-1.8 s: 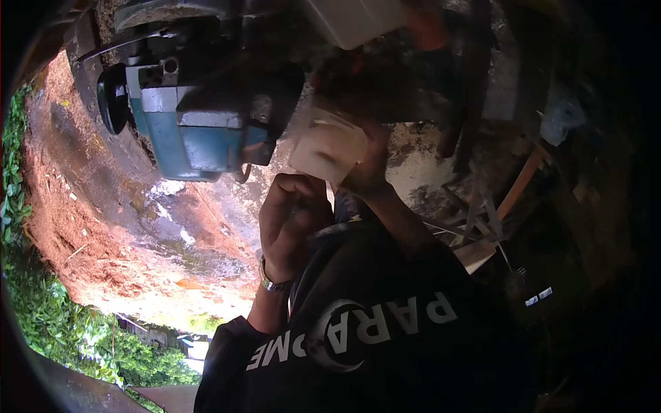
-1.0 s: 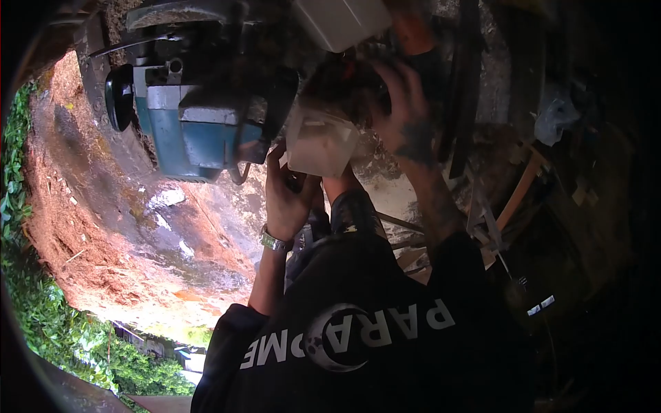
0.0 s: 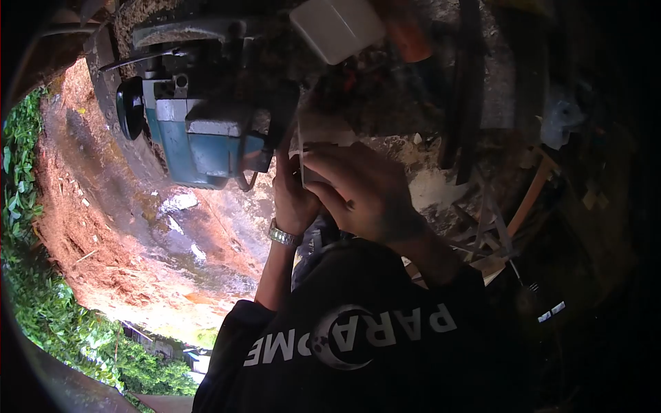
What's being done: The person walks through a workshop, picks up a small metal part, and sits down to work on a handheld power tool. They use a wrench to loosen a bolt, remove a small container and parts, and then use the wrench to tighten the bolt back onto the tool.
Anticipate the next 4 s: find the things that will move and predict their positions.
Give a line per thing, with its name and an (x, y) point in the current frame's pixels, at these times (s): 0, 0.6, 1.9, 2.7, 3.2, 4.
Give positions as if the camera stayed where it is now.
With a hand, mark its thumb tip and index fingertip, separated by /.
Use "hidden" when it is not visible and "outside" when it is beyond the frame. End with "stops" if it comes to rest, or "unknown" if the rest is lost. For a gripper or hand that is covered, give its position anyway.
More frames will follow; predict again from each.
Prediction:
translucent plastic container base: (324, 134) (338, 148) stops
left hand: (326, 169)/(291, 128) (322, 168)/(291, 137) (313, 162)/(302, 146) (311, 163)/(300, 153) stops
right hand: (322, 175)/(319, 153) (358, 116)/(347, 99) (160, 105)/(151, 88) (205, 83)/(181, 54) (353, 102)/(356, 58) (364, 103)/(367, 83)

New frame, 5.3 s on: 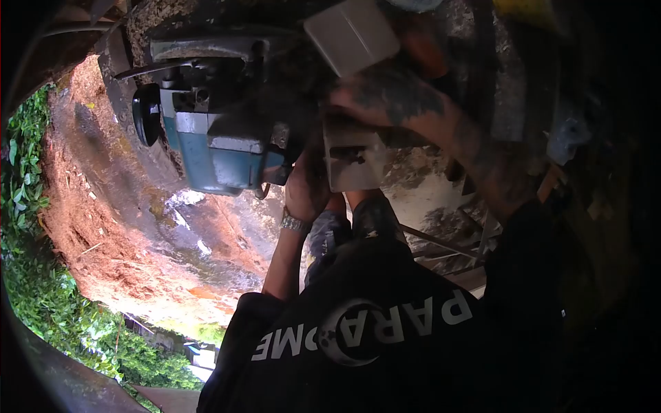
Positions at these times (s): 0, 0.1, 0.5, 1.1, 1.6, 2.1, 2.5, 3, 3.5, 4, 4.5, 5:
left hand: (327, 162)/(317, 136) (325, 162)/(317, 136) (342, 168)/(311, 130) (346, 165)/(317, 128) (340, 165)/(317, 133) (343, 164)/(318, 126) (343, 164)/(321, 125) (342, 165)/(322, 126) stops
right hand: (352, 103)/(329, 96) (353, 103)/(331, 96) (363, 100)/(349, 88) (362, 179)/(358, 148) (376, 107)/(353, 87) (383, 117)/(362, 96) (394, 118)/(369, 99) (399, 106)/(395, 100) (355, 190)/(349, 171) (406, 130)/(413, 105) (395, 124)/(396, 107) (375, 181)/(372, 161)

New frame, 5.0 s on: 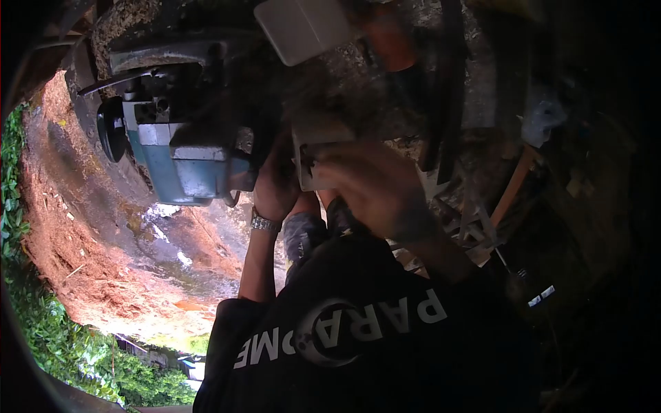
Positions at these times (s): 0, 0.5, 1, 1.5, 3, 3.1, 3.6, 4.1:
translucent plastic container base: (318, 148) (318, 148) (318, 148) (318, 148) (322, 146) (322, 147) (326, 135) hidden
translucent plastic container lid: (302, 27) (302, 27) (302, 27) (302, 27) (358, 192) (348, 194) (333, 187) (339, 177)
right hand: (338, 175)/(332, 155) (362, 114)/(338, 89) (368, 94)/(354, 73) (359, 74)/(350, 60) (377, 228)/(345, 178) (366, 234)/(327, 193) (348, 234)/(300, 193) (344, 212)/(306, 166)

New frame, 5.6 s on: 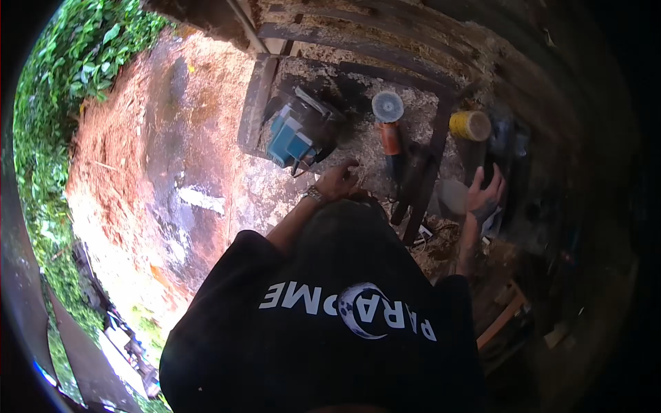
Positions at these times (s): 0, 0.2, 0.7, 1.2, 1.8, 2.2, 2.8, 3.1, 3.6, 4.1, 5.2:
metal wrench: hidden hidden hidden hidden (279, 98) (280, 97) (300, 105) (303, 106) (321, 113) (329, 123) (328, 130)
left hand: (356, 179)/(355, 166) (342, 185)/(340, 173) (323, 154)/(325, 150) (266, 129)/(263, 125) (285, 115)/(272, 99) (302, 117)/(287, 98) (301, 118)/(288, 98) (305, 114)/(296, 99) (308, 114)/(299, 98) stops
right hand: (475, 168)/(493, 164) (455, 156)/(464, 156) (389, 146)/(391, 144) (283, 99)/(282, 94) (276, 94)/(281, 92) (273, 91)/(278, 89) (298, 103)/(313, 112) (302, 96)/(317, 104) (337, 99)/(344, 102) (346, 111)/(352, 114) (350, 120)/(353, 122)

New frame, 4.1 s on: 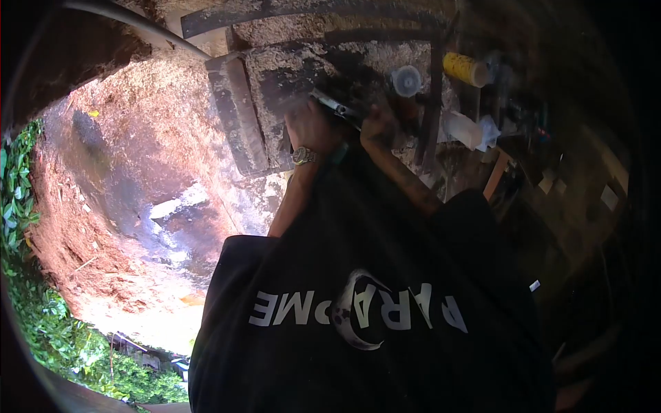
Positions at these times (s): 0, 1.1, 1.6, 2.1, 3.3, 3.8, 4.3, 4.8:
teal power router: (333, 129) (334, 133) (328, 130) (324, 139) (338, 198) (338, 198) (321, 150) (316, 154)
metal wrench: (356, 121) (356, 127) hidden hidden (351, 211) (344, 207) (330, 121) (333, 122)
left hand: (339, 121)/(313, 106) (345, 124)/(316, 103) (339, 121)/(310, 100) (336, 124)/(311, 106) (304, 195)/(353, 180) (283, 197)/(335, 192) (319, 148)/(292, 133) (321, 152)/(293, 135)
right hand: (374, 104)/(374, 101) (378, 111)/(375, 107) (372, 115)/(368, 110) (377, 126)/(372, 119) (365, 216)/(364, 202) (352, 216)/(351, 205) (342, 123)/(349, 120) (343, 131)/(356, 128)

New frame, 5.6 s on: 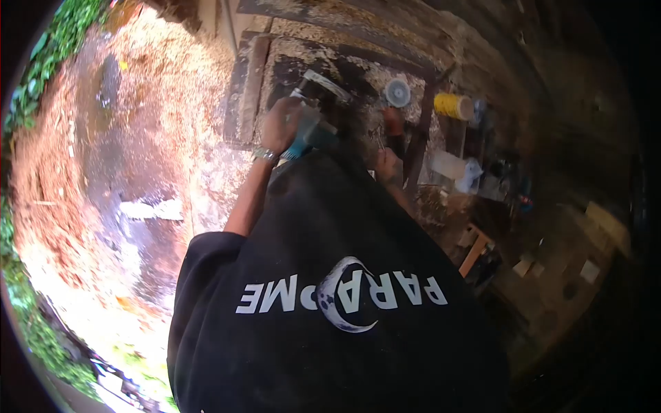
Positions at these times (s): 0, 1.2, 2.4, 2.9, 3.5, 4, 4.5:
metal wrench: hidden (399, 169) (371, 170) (397, 143) hidden hidden hidden
dark wooden stick: hidden (460, 194) (405, 164) (438, 183) (414, 165) (424, 179) (430, 158)
left hand: (300, 109)/(299, 102) (390, 100)/(408, 141) (370, 142)/(374, 153) (392, 126)/(399, 152) (355, 118)/(363, 131) (360, 116)/(374, 132) (381, 111)/(387, 125)
right hand: (382, 147)/(382, 152) (408, 154)/(396, 150) (406, 150)/(414, 149) (434, 200)/(445, 188) (420, 190)/(424, 182) (423, 200)/(432, 195) (424, 164)/(429, 159)

